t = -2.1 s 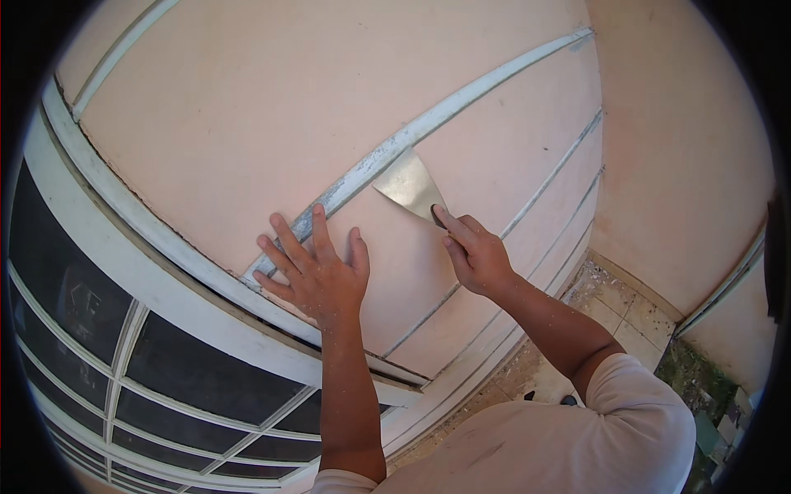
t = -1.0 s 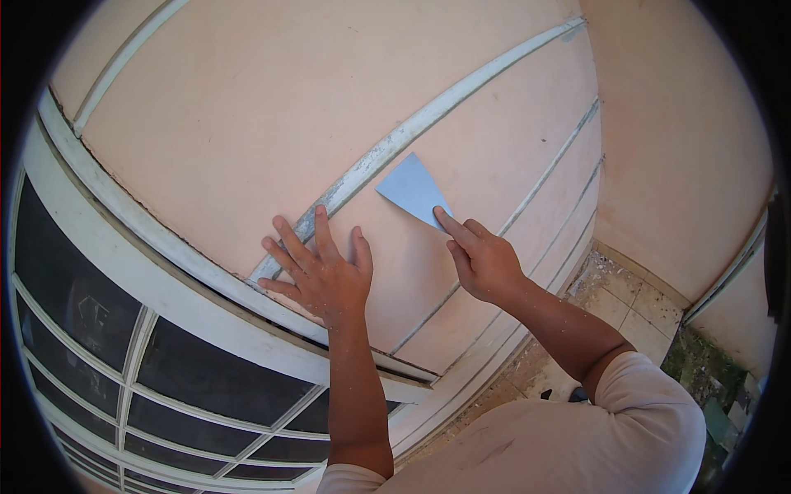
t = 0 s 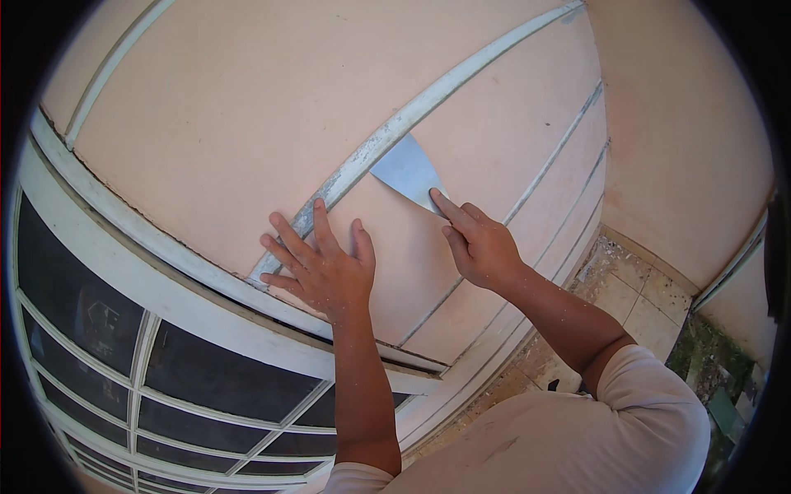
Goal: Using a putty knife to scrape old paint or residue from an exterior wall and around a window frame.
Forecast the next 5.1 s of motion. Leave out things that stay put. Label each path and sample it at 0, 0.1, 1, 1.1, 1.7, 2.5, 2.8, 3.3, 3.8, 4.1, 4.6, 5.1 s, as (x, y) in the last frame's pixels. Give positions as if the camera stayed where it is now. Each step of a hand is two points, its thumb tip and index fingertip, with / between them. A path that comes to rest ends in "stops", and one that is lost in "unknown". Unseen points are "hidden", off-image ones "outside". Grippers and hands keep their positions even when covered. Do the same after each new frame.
metal putty knife with a pale handle: (420, 183) (425, 194) (462, 249) (485, 277) (500, 324) (464, 311) (478, 324) (527, 360) (495, 346) (482, 350) (472, 359) (491, 347)
left hand: (353, 224)/(318, 201) (353, 225)/(317, 203) (347, 223)/(306, 203) (346, 225)/(303, 206) (338, 235)/(280, 226) (331, 231)/(280, 213) (330, 231)/(284, 215) (446, 280)/(439, 261) (446, 269)/(429, 241) (458, 266)/(441, 235) (458, 271)/(438, 234) (456, 270)/(433, 235)
right hand: (453, 231)/(438, 193) (455, 239)/(441, 202) (489, 284)/(477, 255) (510, 304)/(501, 277) (518, 335)/(512, 319) (478, 322)/(476, 308) (491, 332)/(490, 324) (533, 373)/(535, 373) (505, 357)/(505, 355) (498, 358)/(496, 354) (487, 364)/(485, 359) (503, 354)/(502, 349)

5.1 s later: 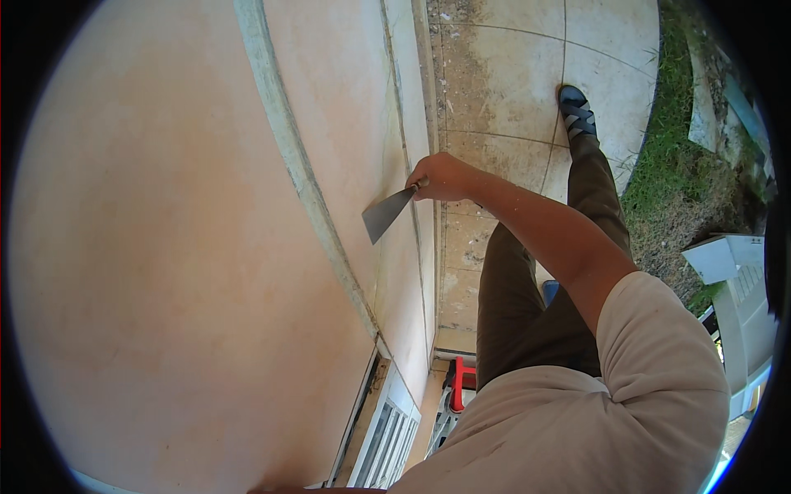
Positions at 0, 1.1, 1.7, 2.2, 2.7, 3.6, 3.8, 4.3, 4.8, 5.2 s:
metal putty knife with a pale handle: (395, 204) (391, 209) (407, 167) (401, 143) (393, 45) (405, 78) (394, 93) (433, 145) (401, 50) (401, 68)
right hand: (422, 197)/(412, 187) (401, 237)/(394, 241) (414, 187)/(411, 198) (409, 172)/(407, 184) (404, 77)/(405, 90) (427, 113)/(421, 102) (423, 120)/(417, 108) (451, 174)/(447, 161) (413, 93)/(417, 83) (412, 110)/(415, 97)

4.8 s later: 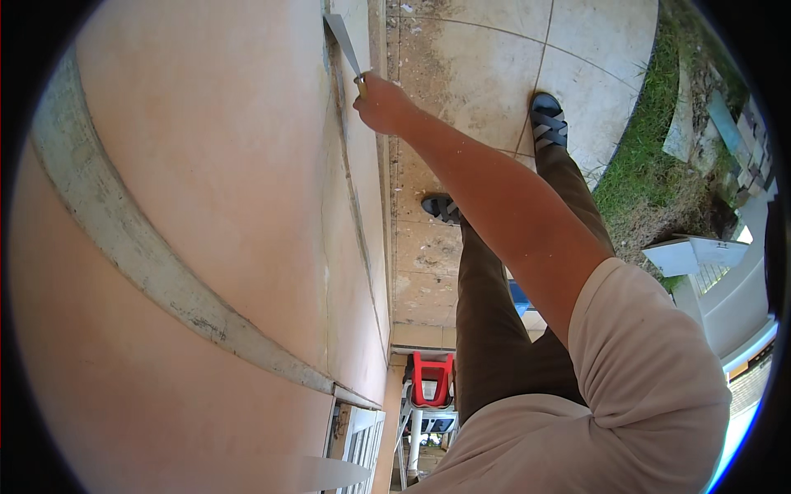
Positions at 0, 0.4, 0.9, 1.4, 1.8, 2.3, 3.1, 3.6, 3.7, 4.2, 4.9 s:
metal putty knife with a pale handle: (349, 53) (347, 76) (337, 165) (334, 164) (358, 239) (369, 305) (362, 262) (365, 278) (361, 292) (359, 271) (368, 272)
left hand: outside outside (346, 260)/(319, 238) (317, 215)/(306, 199) (364, 295)/(366, 285) (365, 295)/(362, 284) (384, 314)/(374, 299) (383, 318)/(373, 305) (384, 320)/(374, 308) (386, 333)/(378, 324) (390, 333)/(381, 321)
right hand: (361, 107)/(366, 92) (359, 127)/(363, 110) (373, 195)/(367, 176) (366, 198)/(364, 176) (378, 273)/(377, 252) (393, 323)/(390, 307) (376, 289)/(377, 271) (372, 309)/(375, 289) (372, 318)/(374, 299) (370, 304)/(372, 283) (382, 298)/(385, 282)

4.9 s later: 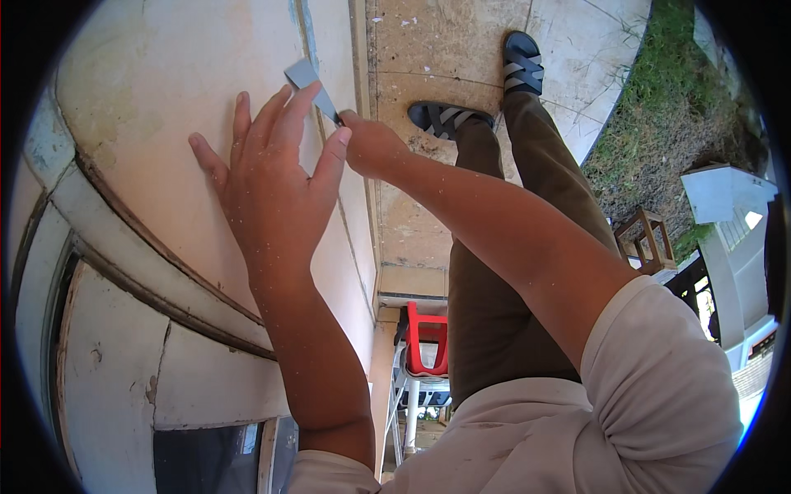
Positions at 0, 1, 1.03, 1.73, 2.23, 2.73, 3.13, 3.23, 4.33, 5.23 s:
metal putty knife with a pale handle: (321, 101) outside outside outside outside hidden outside outside hidden hidden
right hand: (346, 149)/(352, 124) (352, 22)/(353, 7) (360, 35)/(359, 20) (338, 17)/(347, 4) (407, 8)/outside outside outside outside unknown

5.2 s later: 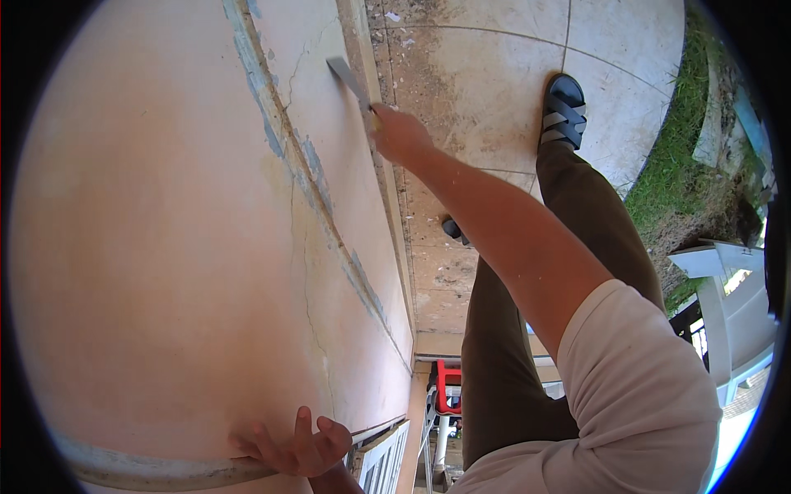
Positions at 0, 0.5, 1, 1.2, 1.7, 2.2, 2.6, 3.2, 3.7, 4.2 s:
metal putty knife with a pale handle: (355, 86) (363, 141) (345, 137) (305, 69) (400, 144) (324, 89) outside outside (365, 137) (339, 76)
left hand: (314, 422)/(298, 408) (316, 423)/(299, 409) (317, 414)/(302, 403) (310, 404)/(294, 394) (308, 28)/outside unknown
right hand: (375, 136)/(375, 110) (387, 182)/(384, 155) (369, 179)/(367, 151) (338, 131)/(338, 100) (434, 193)/(427, 170) (350, 142)/(351, 110) outside (338, 35)/(343, 11) (379, 180)/(380, 152) (362, 124)/(359, 106)

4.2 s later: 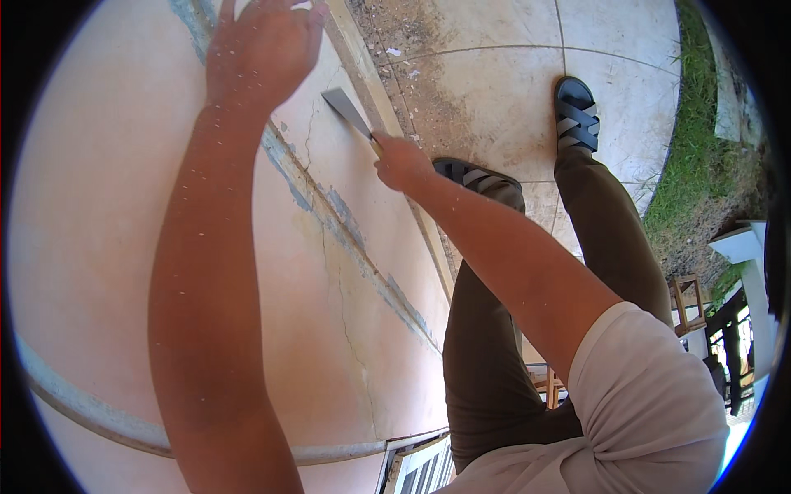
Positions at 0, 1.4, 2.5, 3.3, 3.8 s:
metal putty knife with a pale handle: (355, 119) (389, 223) (427, 244) (639, 280) (587, 459)
left hand: (313, 25)/outside (394, 297)/(388, 279) (402, 313)/(396, 300) (457, 404)/(457, 390) outside
right hand: (383, 161)/(378, 143) (413, 256)/(410, 239) (442, 271)/(441, 259) (638, 313)/(645, 298) (617, 436)/(638, 432)

